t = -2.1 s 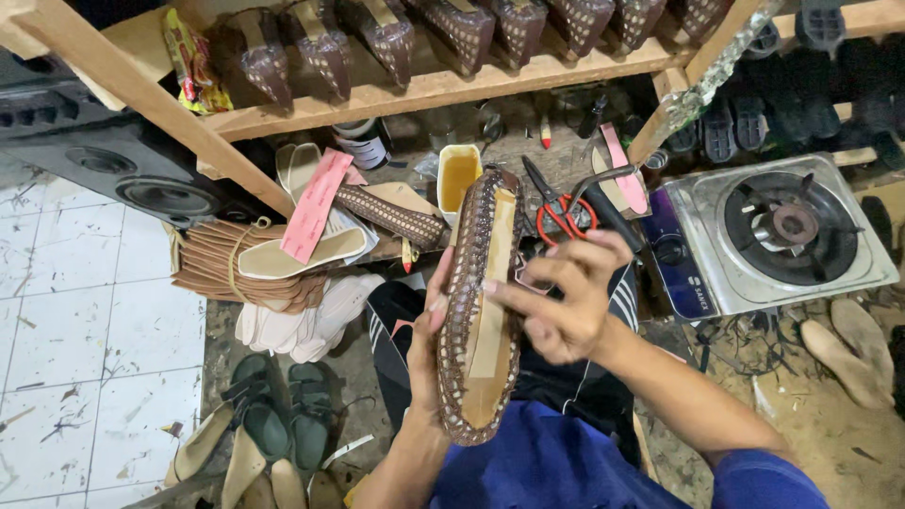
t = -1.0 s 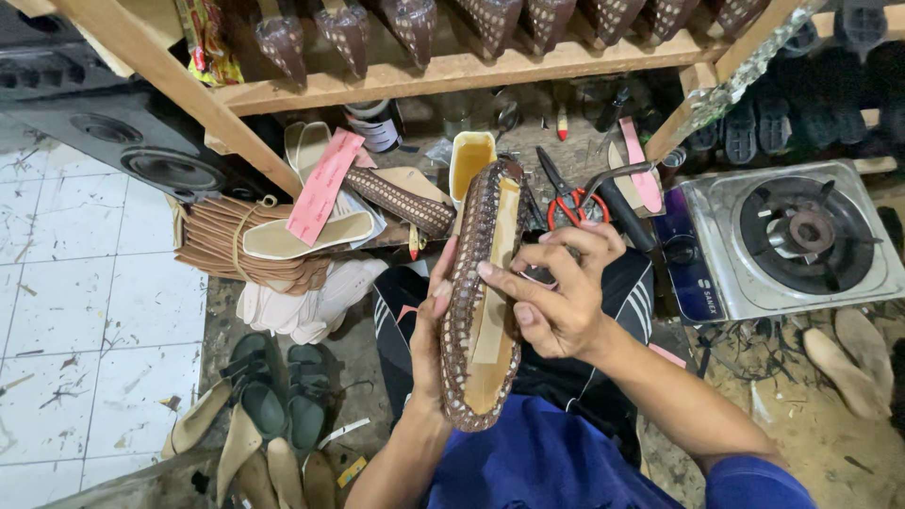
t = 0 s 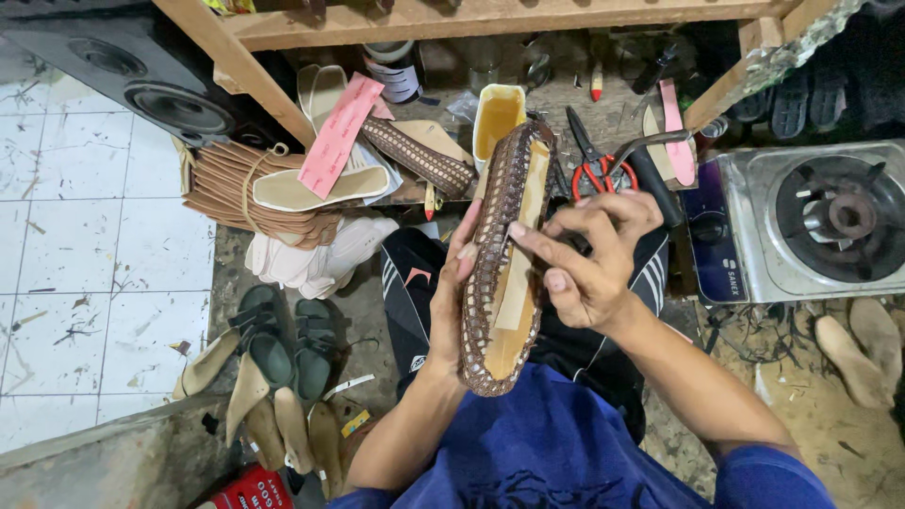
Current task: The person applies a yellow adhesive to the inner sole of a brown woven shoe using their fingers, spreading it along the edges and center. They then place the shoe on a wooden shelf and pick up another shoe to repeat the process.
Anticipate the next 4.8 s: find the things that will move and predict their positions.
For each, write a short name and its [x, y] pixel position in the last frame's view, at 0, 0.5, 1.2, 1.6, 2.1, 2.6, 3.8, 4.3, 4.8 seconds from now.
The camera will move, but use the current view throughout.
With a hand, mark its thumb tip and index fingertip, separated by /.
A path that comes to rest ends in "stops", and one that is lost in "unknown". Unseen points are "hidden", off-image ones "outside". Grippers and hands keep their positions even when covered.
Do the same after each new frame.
brown woven shoe on a last: [506, 259] [505, 259] [475, 264] [453, 272] [469, 260] [489, 251] stops
left hand: [463, 248]/[481, 200] [465, 246]/[479, 200] [426, 271]/[448, 221] [403, 275]/[427, 219] [423, 262]/[442, 210] [449, 246]/[463, 197] [456, 238]/[468, 195] stops
right hand: [538, 286]/[512, 240] [533, 297]/[503, 257] [583, 152]/[563, 124] [526, 164]/[498, 142] [538, 216]/[519, 193] [522, 288]/[494, 232] [521, 295]/[488, 253] [513, 310]/[485, 268] [509, 311]/[482, 277]

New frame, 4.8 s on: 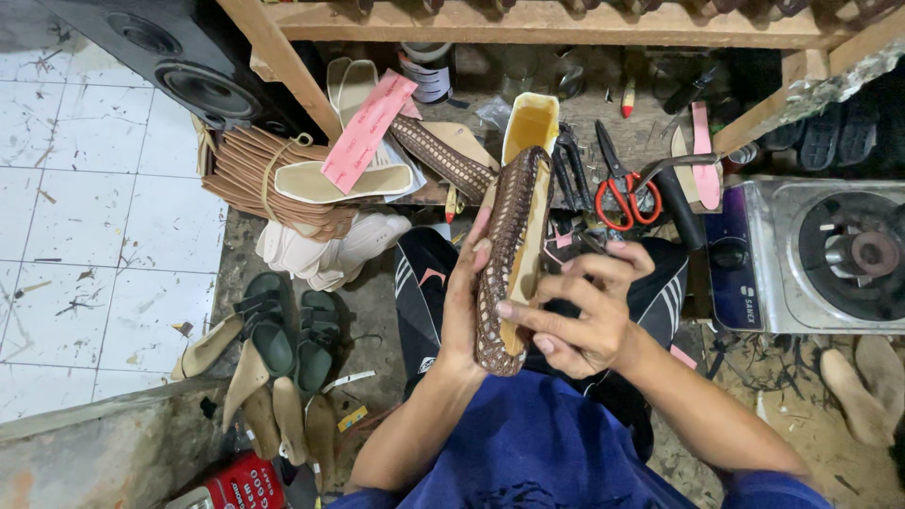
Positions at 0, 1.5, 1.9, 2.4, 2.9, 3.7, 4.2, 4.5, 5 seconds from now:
brown woven shoe on a last: [513, 262] [531, 248] [473, 247] [478, 266] [495, 247] [508, 244] [510, 246] stops
left hand: [483, 245]/[498, 199] [513, 336]/[480, 229] [493, 304]/[415, 236] [514, 307]/[441, 259] [528, 288]/[470, 254] [533, 289]/[484, 258] [536, 289]/[485, 248] [540, 290]/[487, 246] [546, 295]/[492, 243]
right hand: [530, 323]/[506, 287] [667, 182]/[621, 165] [590, 149]/[562, 127] [552, 169]/[531, 147] [567, 173]/[553, 160] [546, 296]/[517, 230] [550, 297]/[518, 242] [553, 305]/[515, 250] [559, 312]/[516, 260]

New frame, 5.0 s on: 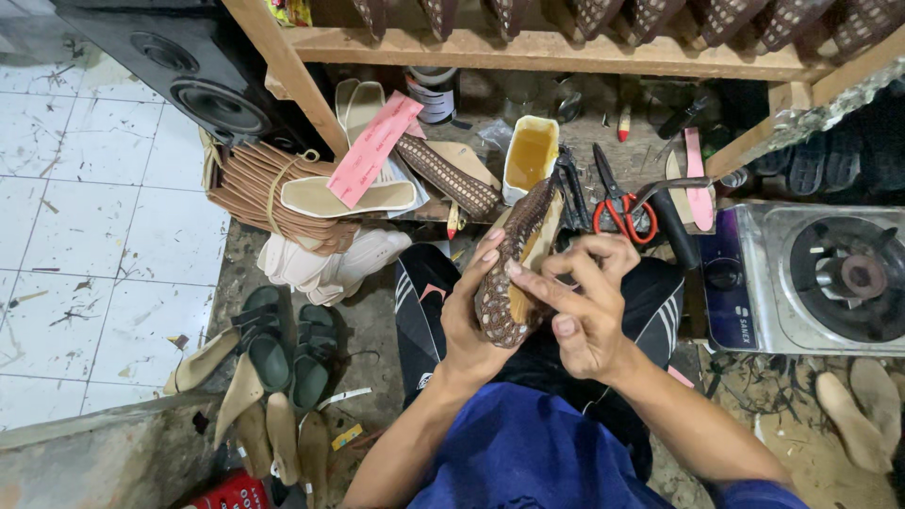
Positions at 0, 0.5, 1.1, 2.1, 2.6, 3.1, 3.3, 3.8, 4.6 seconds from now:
brown woven shoe on a last: [516, 264] [518, 265] [522, 268] [524, 279] [522, 288] [519, 284] [519, 283] [493, 267] [508, 269]
left hand: [546, 310]/[495, 258] [551, 312]/[497, 255] [553, 313]/[501, 249] [552, 321]/[508, 247] [551, 335]/[524, 244] [550, 328]/[528, 242] [546, 326]/[527, 245] [488, 282]/[461, 230] [527, 309]/[483, 231]
right hand: [561, 326]/[518, 275] [560, 328]/[518, 281] [561, 333]/[520, 286] [547, 324]/[517, 289] [540, 317]/[515, 279] [536, 305]/[513, 269] [530, 310]/[513, 274] [552, 180]/[528, 152] [542, 284]/[504, 227]

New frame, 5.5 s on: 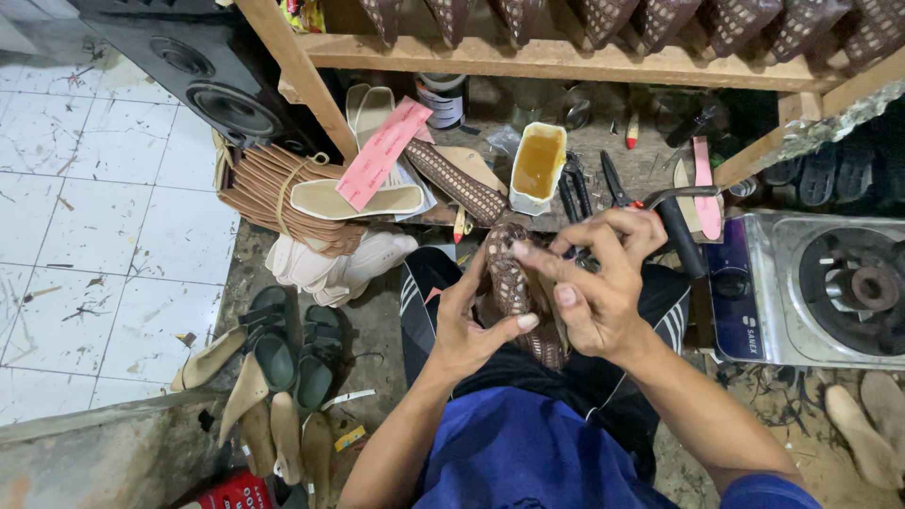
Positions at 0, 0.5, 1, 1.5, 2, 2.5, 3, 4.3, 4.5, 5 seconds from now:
brown woven shoe on a last: [523, 294] [524, 300] [516, 311] [501, 337] [500, 363] [494, 358] [498, 330] [485, 323] [488, 326] [503, 323]
left hand: [535, 321]/[498, 236] [530, 315]/[498, 230] [519, 305]/[500, 226] [503, 303]/[502, 234] [506, 326]/[508, 257] [494, 320]/[494, 258] [480, 317]/[487, 247] [432, 286]/[469, 255] [440, 297]/[459, 247] [485, 310]/[480, 255]
right hand: [548, 288]/[520, 245] [543, 280]/[520, 241] [540, 271]/[522, 224] [551, 271]/[531, 232] [551, 308]/[528, 266] [541, 324]/[521, 289] [521, 318]/[513, 273] [560, 191]/[541, 160] [553, 191]/[534, 180] [584, 260]/[563, 224]

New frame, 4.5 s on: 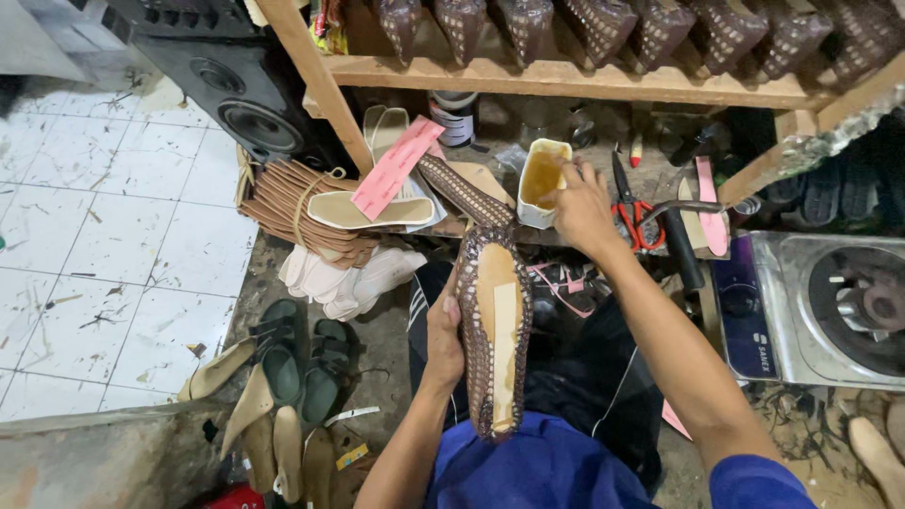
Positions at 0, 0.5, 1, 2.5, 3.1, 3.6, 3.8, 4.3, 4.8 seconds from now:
brown woven shoe on a last: [493, 332] [508, 327] [511, 328] [509, 342] [507, 344] [471, 332] [472, 332] [501, 331] [501, 333]
left hand: [446, 301]/[467, 256] [490, 312]/[486, 261] [498, 319]/[493, 261] [486, 298]/[497, 254] [484, 296]/[493, 257] [428, 302]/[462, 280] [431, 302]/[463, 276] [484, 309]/[483, 265] [487, 312]/[484, 268]
right hand: [560, 207]/[541, 196] [587, 262]/[567, 228] [548, 295]/[533, 246] [546, 310]/[524, 268] [534, 321]/[513, 284] [560, 206]/[540, 177] [561, 210]/[542, 197] [546, 287]/[525, 230] [553, 288]/[526, 244]

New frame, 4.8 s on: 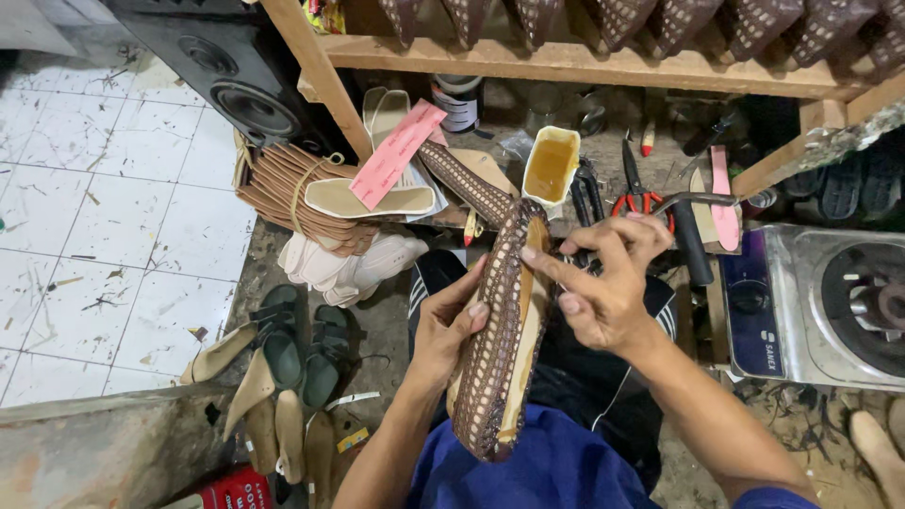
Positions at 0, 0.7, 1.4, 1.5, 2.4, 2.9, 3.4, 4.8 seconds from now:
brown woven shoe on a last: [502, 329] [499, 331] [497, 332] [496, 333] [498, 335] [490, 322] [472, 309] [497, 303]
left hand: [488, 308]/[486, 262] [480, 303]/[489, 258] [479, 304]/[489, 259] [477, 302]/[488, 259] [484, 307]/[488, 263] [456, 293]/[491, 283] [433, 301]/[469, 280] [473, 307]/[482, 253]
right hand: [557, 289]/[530, 241] [545, 298]/[521, 258] [536, 309]/[514, 275] [538, 310]/[514, 279] [553, 284]/[527, 258] [571, 199]/[555, 177] [571, 200]/[554, 187] [536, 298]/[512, 259]

